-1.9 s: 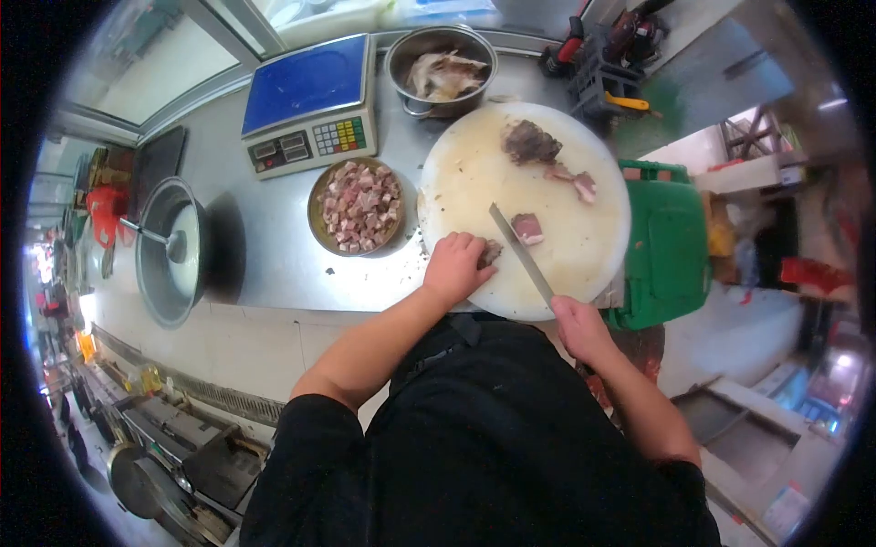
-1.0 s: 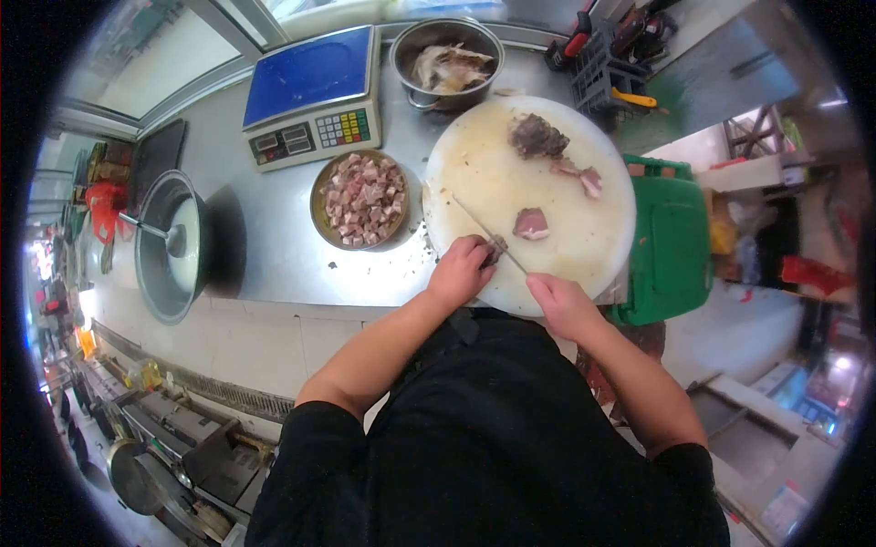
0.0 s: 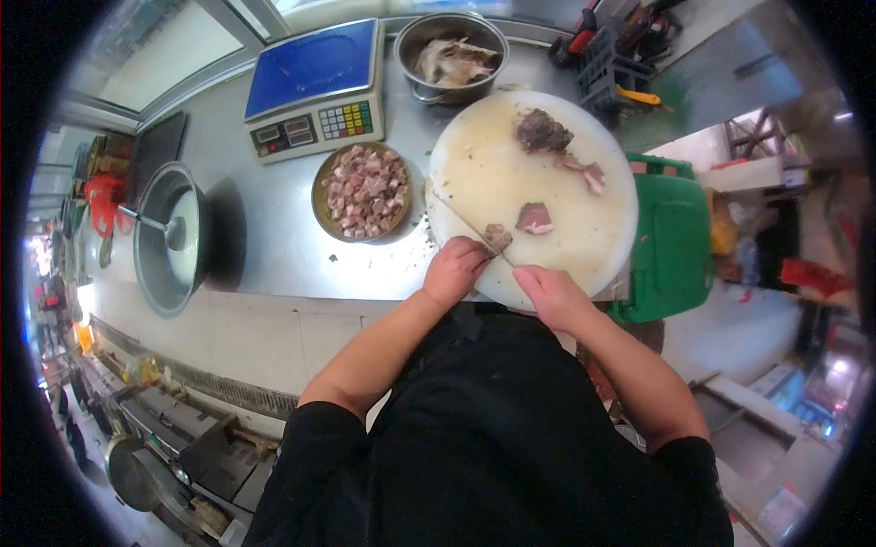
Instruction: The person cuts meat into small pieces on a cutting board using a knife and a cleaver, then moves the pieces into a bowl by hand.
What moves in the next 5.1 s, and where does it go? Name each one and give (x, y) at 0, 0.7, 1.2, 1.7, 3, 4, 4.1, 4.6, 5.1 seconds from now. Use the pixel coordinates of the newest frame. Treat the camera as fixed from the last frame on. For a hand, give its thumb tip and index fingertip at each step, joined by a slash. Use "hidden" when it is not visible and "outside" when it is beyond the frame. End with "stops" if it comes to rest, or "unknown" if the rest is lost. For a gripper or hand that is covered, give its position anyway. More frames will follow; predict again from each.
steel cleaver with black handle: (482, 238) (539, 252) (522, 261) (409, 225) (546, 261) (504, 227) (503, 230) (519, 261) (495, 237)
pink meat slab with white fat edge: (535, 217) (535, 217) (535, 217) (535, 217) (516, 250) hidden hidden (512, 250) (512, 251)
left hand: (485, 264)/(485, 258) (486, 260)/(480, 232) (497, 221)/(479, 197) (353, 185)/(334, 170) (508, 280)/(521, 259) (512, 277)/(517, 261) (511, 279)/(521, 262) (506, 274)/(517, 254) (506, 275)/(511, 260)
right hand: (518, 273)/(518, 278) (571, 285)/(568, 290) (547, 269)/(535, 305) (451, 229)/(457, 279) (582, 295)/(574, 304) (541, 259)/(547, 275) (540, 261)/(546, 271) (557, 296)/(557, 299) (531, 269)/(531, 273)

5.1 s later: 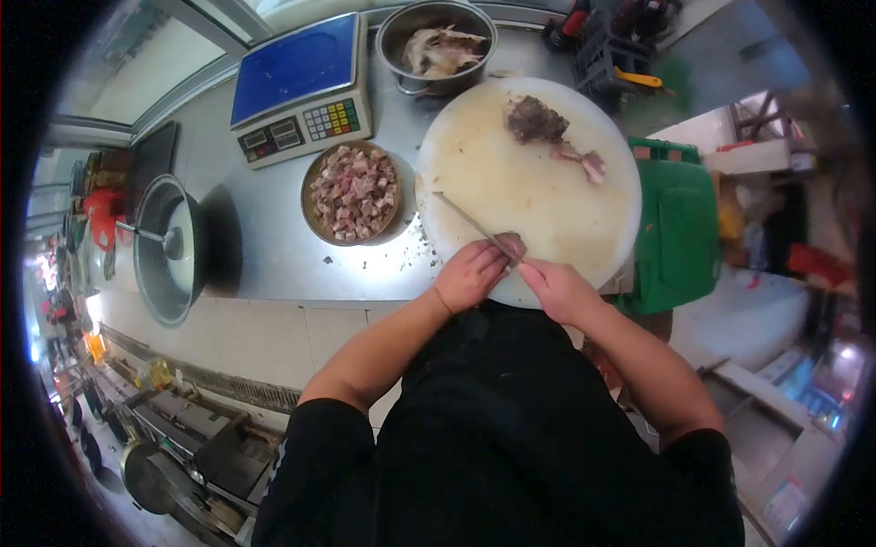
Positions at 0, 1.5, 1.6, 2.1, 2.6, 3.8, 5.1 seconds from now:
steel cleaver with black handle: (487, 235) (556, 254) (558, 255) (537, 254) (530, 257) (487, 221) (592, 267)
pink meat slab with white fat edge: (508, 248) (510, 252) (512, 255) (514, 246) (508, 241) (502, 230) hidden
left hand: (501, 274)/(506, 258) (499, 271)/(509, 234) (506, 272)/(525, 239) (510, 270)/(515, 244) (510, 263)/(514, 241) (503, 265)/(504, 252) (547, 278)/(543, 225)
right hand: (526, 269)/(527, 272) (588, 296)/(579, 309) (585, 302)/(576, 299) (568, 293)/(560, 293) (555, 287)/(550, 291) (524, 264)/(523, 272) (621, 291)/(606, 331)

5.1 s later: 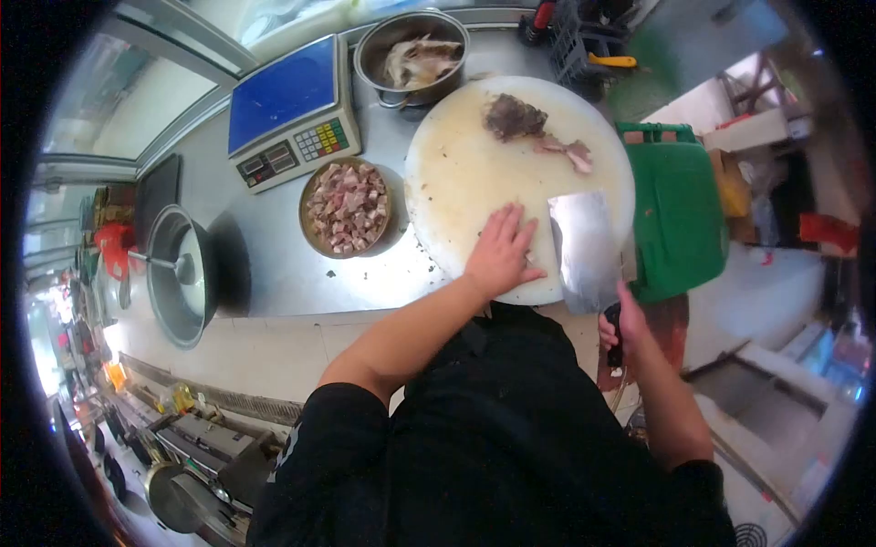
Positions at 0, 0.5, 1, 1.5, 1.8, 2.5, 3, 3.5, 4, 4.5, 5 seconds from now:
steel cleaver with black handle: (587, 257) (461, 232) (417, 203) (560, 223) (650, 239) (556, 239) (502, 246) (545, 236) (537, 239) stops
ragged strip of meat: (567, 150) (567, 150) (567, 150) (567, 150) (539, 169) (478, 212) (473, 214) (488, 209) (512, 214) stops
left hand: (542, 272)/(532, 220) (448, 203)/(425, 180) (370, 198)/(355, 172) (474, 198)/(481, 159) (582, 176)/(598, 163) (466, 223)/(447, 202) (470, 238)/(459, 219) (482, 224)/(491, 211) (500, 232)/(508, 222) (511, 240)/(515, 226) (504, 240)/(513, 231)
right hand: (620, 278)/(608, 321) (495, 231)/(513, 284) (459, 218)/(461, 262) (586, 270)/(575, 297) (660, 284)/(635, 318) (585, 284)/(577, 307) (537, 284)/(540, 286) (571, 278)/(564, 283) (567, 280)/(569, 289) (566, 283)/(562, 291) (572, 284)/(570, 289)

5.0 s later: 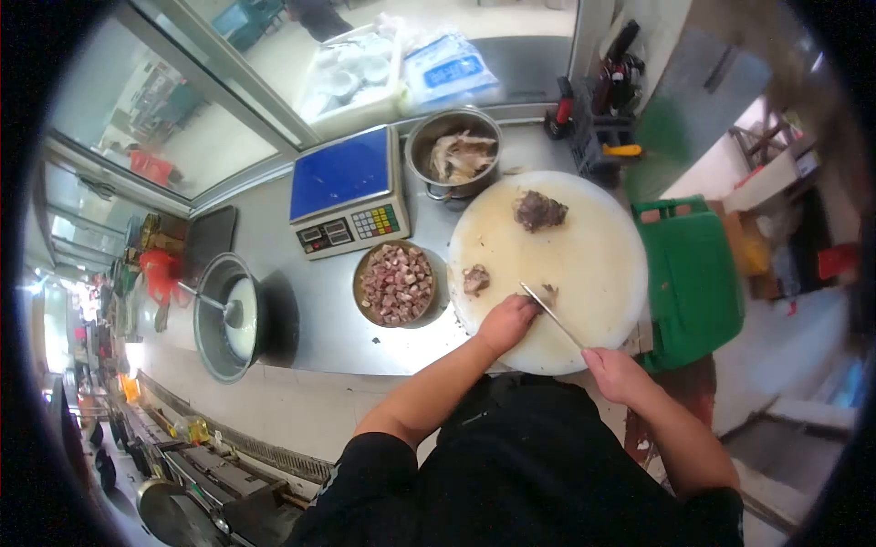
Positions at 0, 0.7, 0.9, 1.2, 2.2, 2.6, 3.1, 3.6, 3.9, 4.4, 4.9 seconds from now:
steel cleaver with black handle: (557, 321) (539, 304) (552, 324) (530, 307) (559, 325) (553, 327) (538, 336) (533, 328) (511, 303) (517, 319) (511, 317)
ragged strip of meat: (542, 297) (541, 297) (543, 299) (540, 300) (556, 283) stops
small fatty meat offcut: (475, 280) (475, 280) (475, 280) (475, 280) (522, 318) stops
left hand: (531, 318)/(538, 310) (531, 318)/(535, 309) (526, 320)/(531, 312) (525, 319)/(528, 312) (515, 331)/(523, 321) (509, 335)/(520, 315) (510, 335)/(522, 314) (506, 333)/(516, 318) stops
right hand: (586, 352)/(586, 357) (568, 337)/(570, 347) (583, 356)/(586, 366) (559, 339)/(564, 349) (587, 352)/(590, 360) (584, 355)/(587, 361) (567, 368)/(575, 369) (561, 355)/(567, 363) (540, 329)/(545, 340) (545, 346)/(555, 361) (540, 345)/(549, 359)

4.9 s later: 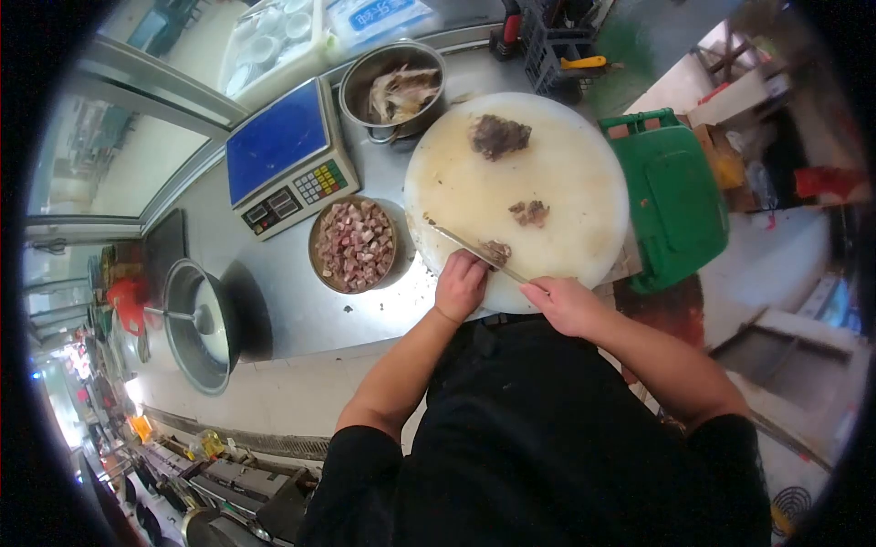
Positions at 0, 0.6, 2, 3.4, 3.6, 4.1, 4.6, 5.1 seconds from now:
steel cleaver with black handle: (486, 258) (525, 241) (525, 264) (494, 253) (498, 244) (493, 262) (500, 271) (474, 258)
left hand: (484, 270)/(489, 258) (482, 272)/(483, 255) (503, 276)/(496, 260) (510, 275)/(505, 264) (509, 278)/(505, 265) (506, 277)/(501, 268) (504, 279)/(499, 272) (502, 283)/(499, 278)
right hand: (523, 286)/(535, 298) (564, 266)/(566, 298) (561, 298)/(560, 305) (537, 281)/(547, 292) (539, 271)/(549, 288) (531, 288)/(541, 297) (540, 297)/(550, 309) (512, 285)/(526, 296)

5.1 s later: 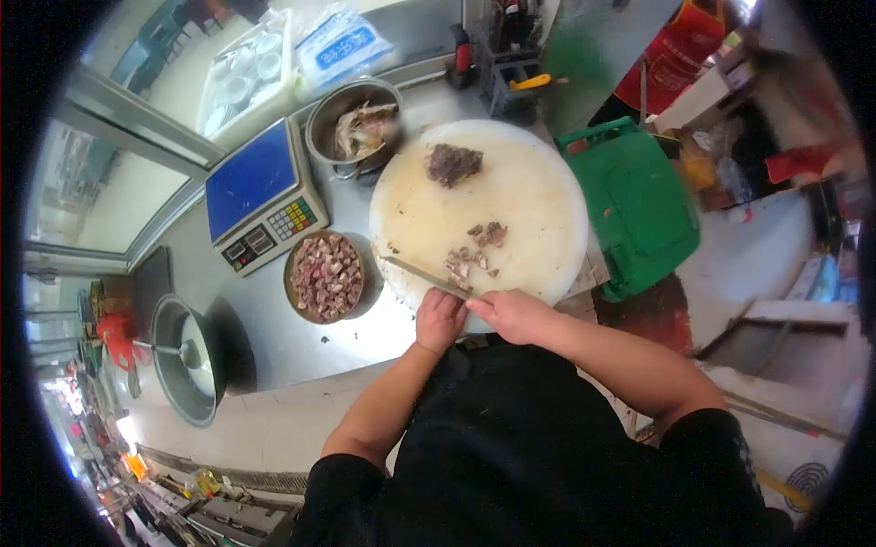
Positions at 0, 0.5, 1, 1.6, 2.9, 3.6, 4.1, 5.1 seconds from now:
steel cleaver with black handle: (434, 280) (480, 269) (480, 261) (502, 290) (475, 269) (438, 262) (512, 269) (532, 261)
left hand: (466, 304)/(461, 299) (466, 286)/(462, 280) (465, 283)/(466, 273) (461, 260)/(448, 224) (454, 239)/(442, 221) (345, 271)/(327, 252) (393, 257)/(394, 249) (430, 196)/(416, 159)
right hand: (471, 303)/(489, 313) (499, 293)/(510, 315) (509, 292)/(517, 320) (525, 324)/(536, 295) (507, 271)/(519, 309) (481, 275)/(489, 305) (547, 297)/(550, 322) (560, 300)/(557, 313)

